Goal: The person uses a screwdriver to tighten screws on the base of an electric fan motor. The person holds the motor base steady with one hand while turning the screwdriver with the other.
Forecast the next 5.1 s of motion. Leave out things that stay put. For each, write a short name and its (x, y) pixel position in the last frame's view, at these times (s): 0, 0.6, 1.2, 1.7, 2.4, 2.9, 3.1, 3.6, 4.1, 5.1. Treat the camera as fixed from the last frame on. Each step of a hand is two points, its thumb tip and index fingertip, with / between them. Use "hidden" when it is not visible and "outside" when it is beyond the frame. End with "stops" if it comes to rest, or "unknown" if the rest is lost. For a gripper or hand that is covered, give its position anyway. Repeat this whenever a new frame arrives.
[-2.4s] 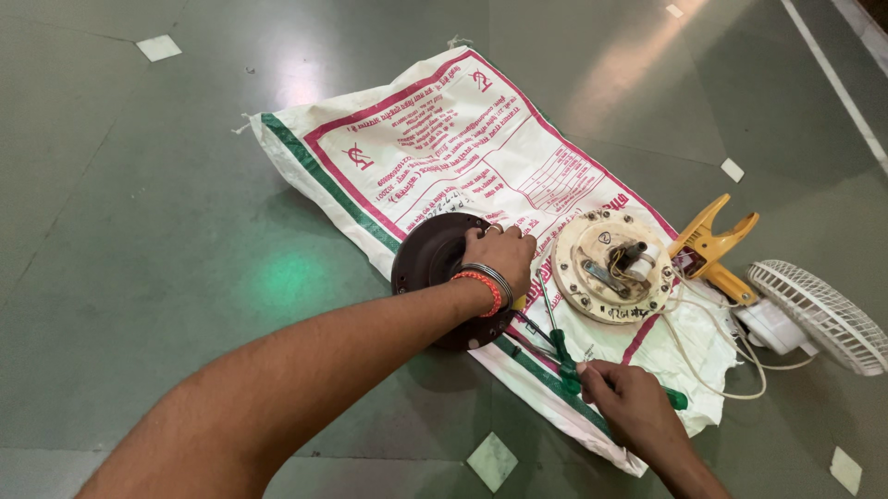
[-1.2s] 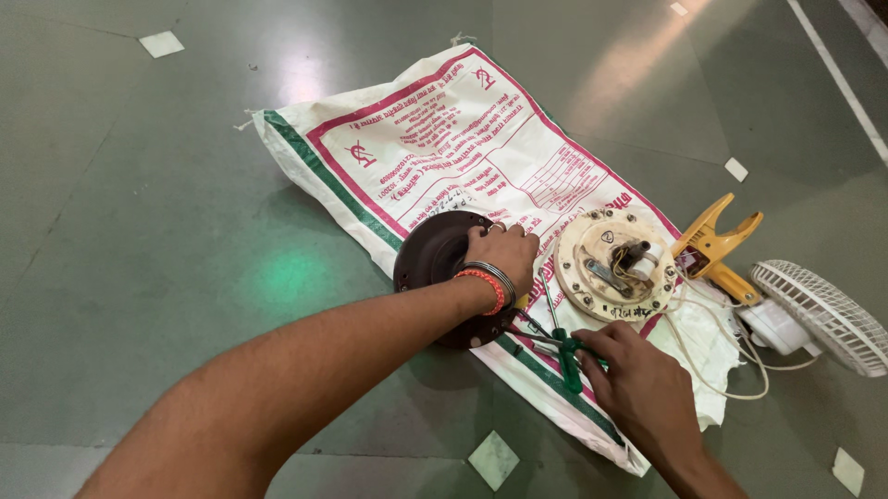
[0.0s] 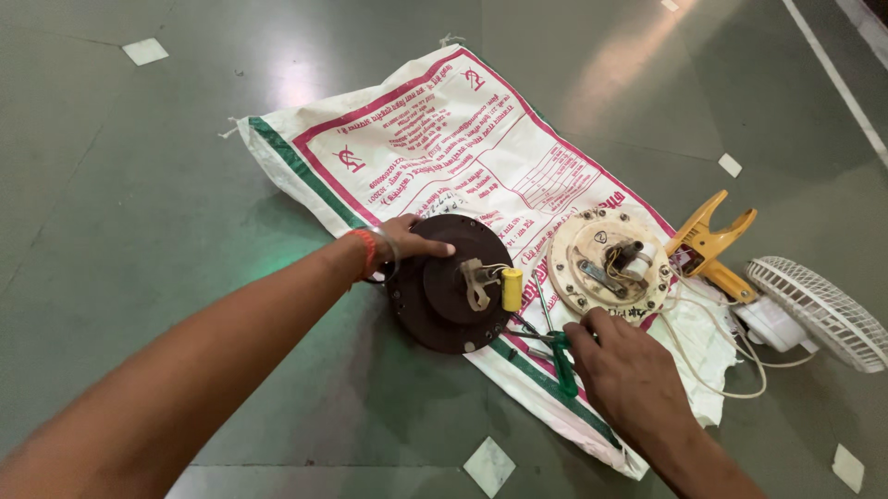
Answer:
dark brown fan motor with yellow capacitor: (451, 283) (481, 262) (496, 301) (501, 240) (495, 221) (483, 219) (484, 219) (490, 224) stops
small green-handled screwdriver: (555, 340) (561, 355) (559, 363) (560, 354) (533, 306) (534, 299) (532, 297) (535, 289) (543, 283) (537, 305)
left hand: (447, 252)/(421, 228) (502, 231)/(490, 195) (516, 343)/(553, 310) (518, 237)/(515, 200) (531, 193)/(519, 166) (509, 188)/(499, 162) (510, 189)/(499, 163) (522, 203)/(514, 171) stops
right hand: (579, 359)/(570, 326) (566, 363)/(564, 340) (563, 379)/(561, 355) (565, 368)/(562, 347) (535, 320)/(537, 302) (542, 314)/(541, 298) (541, 309)/(536, 294) (539, 302)/(537, 283) (548, 294)/(539, 276) (540, 316)/(526, 290)

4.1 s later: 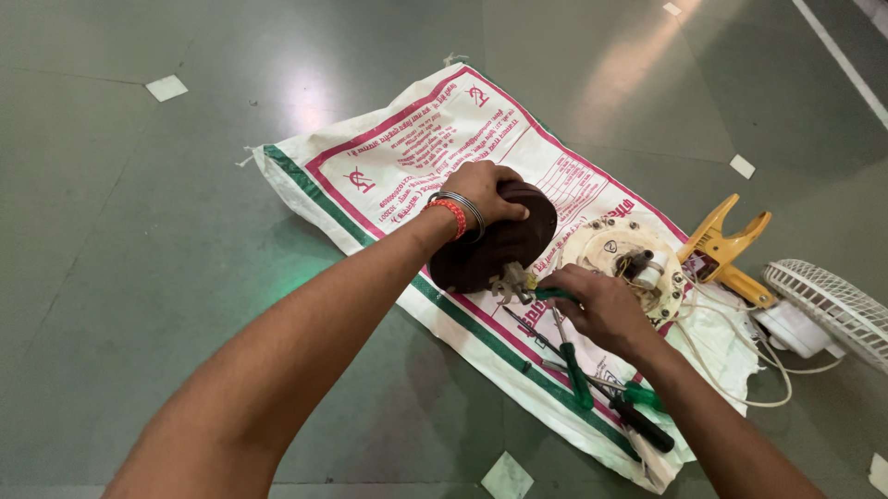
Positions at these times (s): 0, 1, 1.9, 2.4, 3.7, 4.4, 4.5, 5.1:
small green-handled screwdriver: (545, 292) (542, 315) (511, 356) (533, 325) (534, 319) hidden hidden hidden
left hand: (523, 216)/(513, 183) (524, 217)/(516, 185) (531, 230)/(529, 199) (534, 229)/(530, 198) (536, 232)/(534, 200) (534, 238)/(534, 202) (532, 234)/(530, 199) (528, 227)/(523, 195)
right hand: (551, 303)/(542, 286) (545, 326)/(529, 300) (540, 371)/(517, 344) (544, 340)/(531, 317) (547, 331)/(532, 310) (542, 337)/(523, 310) (545, 334)/(525, 306) (541, 326)/(527, 308)

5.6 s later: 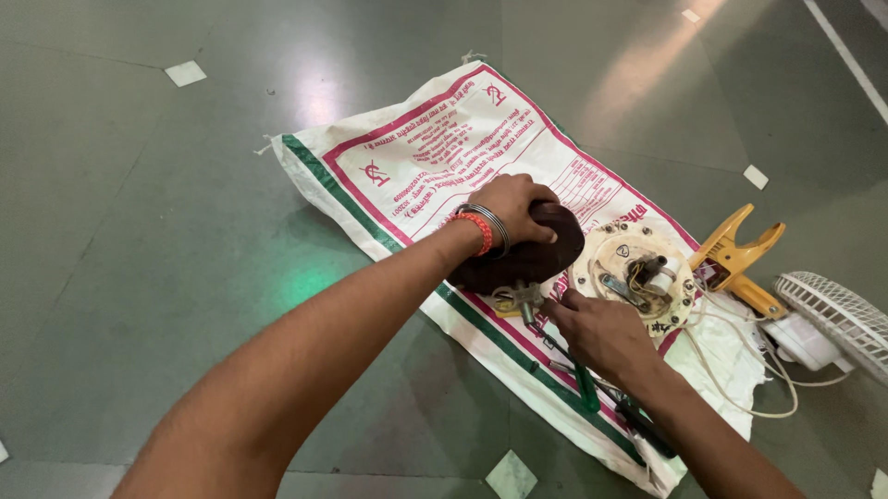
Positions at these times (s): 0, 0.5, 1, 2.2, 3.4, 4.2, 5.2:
dark brown fan motor with yellow capacitor: (519, 251) (523, 254) (519, 250) (499, 297) (404, 247) (410, 252) (468, 287)
small green-handled screwdriver: hidden hidden hidden hidden (557, 309) (497, 267) (592, 290)
small dark screw: hidden hidden hidden hidden (481, 280) (486, 274) (566, 289)
left hand: (552, 240)/(552, 206) (555, 251)/(559, 216) (550, 240)/(553, 206) (496, 340)/(520, 285) (358, 231)/(353, 239) (366, 232)/(370, 240) (423, 276)/(430, 281)
right hand: (565, 322)/(544, 305) (560, 324)/(539, 306) (559, 324)/(537, 305) (546, 358)/(540, 336) (561, 324)/(557, 301) (484, 285)/(501, 269) (569, 301)/(575, 292)

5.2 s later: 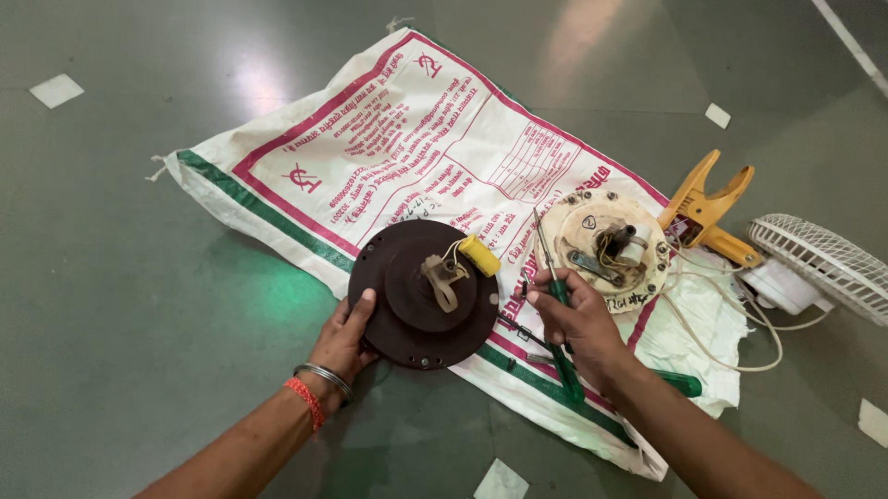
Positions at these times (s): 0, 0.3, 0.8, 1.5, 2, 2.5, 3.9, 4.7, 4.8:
small green-handled screwdriver: (555, 281) (556, 282) (572, 282) (502, 396) (506, 407) (514, 399) (480, 382) (492, 367) (490, 370)
left hand: (368, 293)/(382, 292) (376, 295)/(385, 292) (397, 332)/(354, 304) (431, 336)/(415, 256) (406, 331)/(354, 315) (395, 345)/(387, 326) stops
right hand: (532, 297)/(537, 285) (534, 298)/(540, 289) (553, 294)/(564, 283) (507, 402)/(501, 386) (504, 420)/(504, 398) (514, 404)/(517, 391) (502, 389)/(507, 379) (491, 380)/(510, 364) (490, 382)/(515, 365)

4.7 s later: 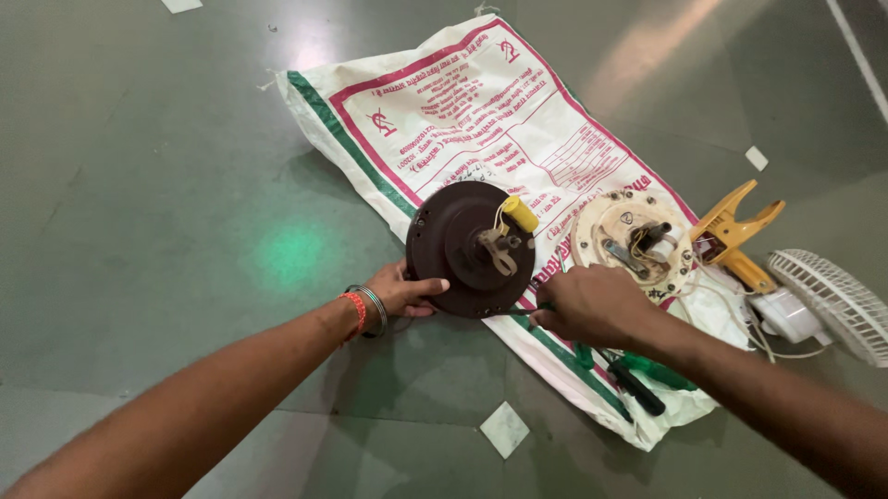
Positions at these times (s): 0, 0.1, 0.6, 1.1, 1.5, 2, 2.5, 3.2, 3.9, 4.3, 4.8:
dark brown fan motor with yellow capacitor: (470, 249) (470, 249) (468, 248) (470, 248) (465, 254) (469, 247) (479, 253) (492, 251) stops
small green-handled screwdriver: (536, 312) (533, 314) (512, 313) (550, 332) (516, 321) (546, 319) (538, 310) (544, 311) (551, 312) (557, 314) (564, 317)
left hand: (442, 283)/(435, 268) (442, 283)/(436, 268) (440, 283)/(433, 267) (445, 282)/(435, 270) (442, 287)/(436, 269) (448, 279)/(437, 265) (441, 304)/(393, 305) (507, 316)/(511, 292) (513, 312)/(527, 300) (509, 314)/(512, 299) (517, 317)/(516, 306)
right hand: (535, 321)/(551, 314) (533, 323)/(555, 315) (542, 323)/(553, 308) (560, 355)/(555, 323) (543, 347)/(526, 328) (551, 334)/(580, 325) (552, 305)/(561, 308) (543, 299)/(534, 285) (561, 311)/(581, 303) (557, 314)/(547, 290) (569, 326)/(607, 327)

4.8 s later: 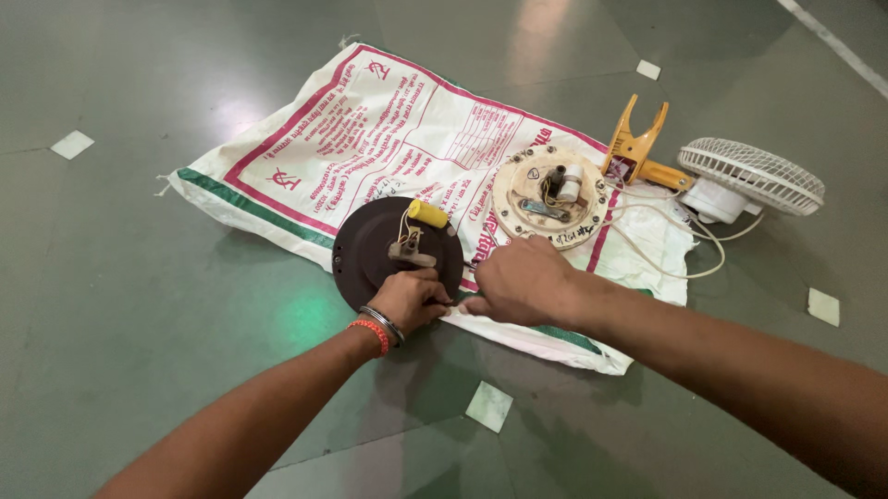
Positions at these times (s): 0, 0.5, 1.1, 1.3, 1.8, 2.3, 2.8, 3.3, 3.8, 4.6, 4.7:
left hand: (445, 312)/(441, 302) (439, 313)/(441, 304) (440, 313)/(445, 299) (439, 312)/(442, 297) (443, 316)/(440, 305) (432, 311)/(436, 291) (424, 306)/(444, 290) (423, 305)/(444, 290) (423, 304)/(444, 291) (435, 313)/(430, 301) (432, 311)/(429, 300)
right hand: (465, 308)/(504, 294) (474, 314)/(470, 304) (474, 303)/(480, 292) (452, 303)/(447, 296) (467, 312)/(493, 295) (460, 292)/(467, 290) (471, 289)/(494, 282) (467, 295)/(491, 284) (464, 298)/(487, 284) (451, 315)/(459, 316) (447, 321)/(456, 323)

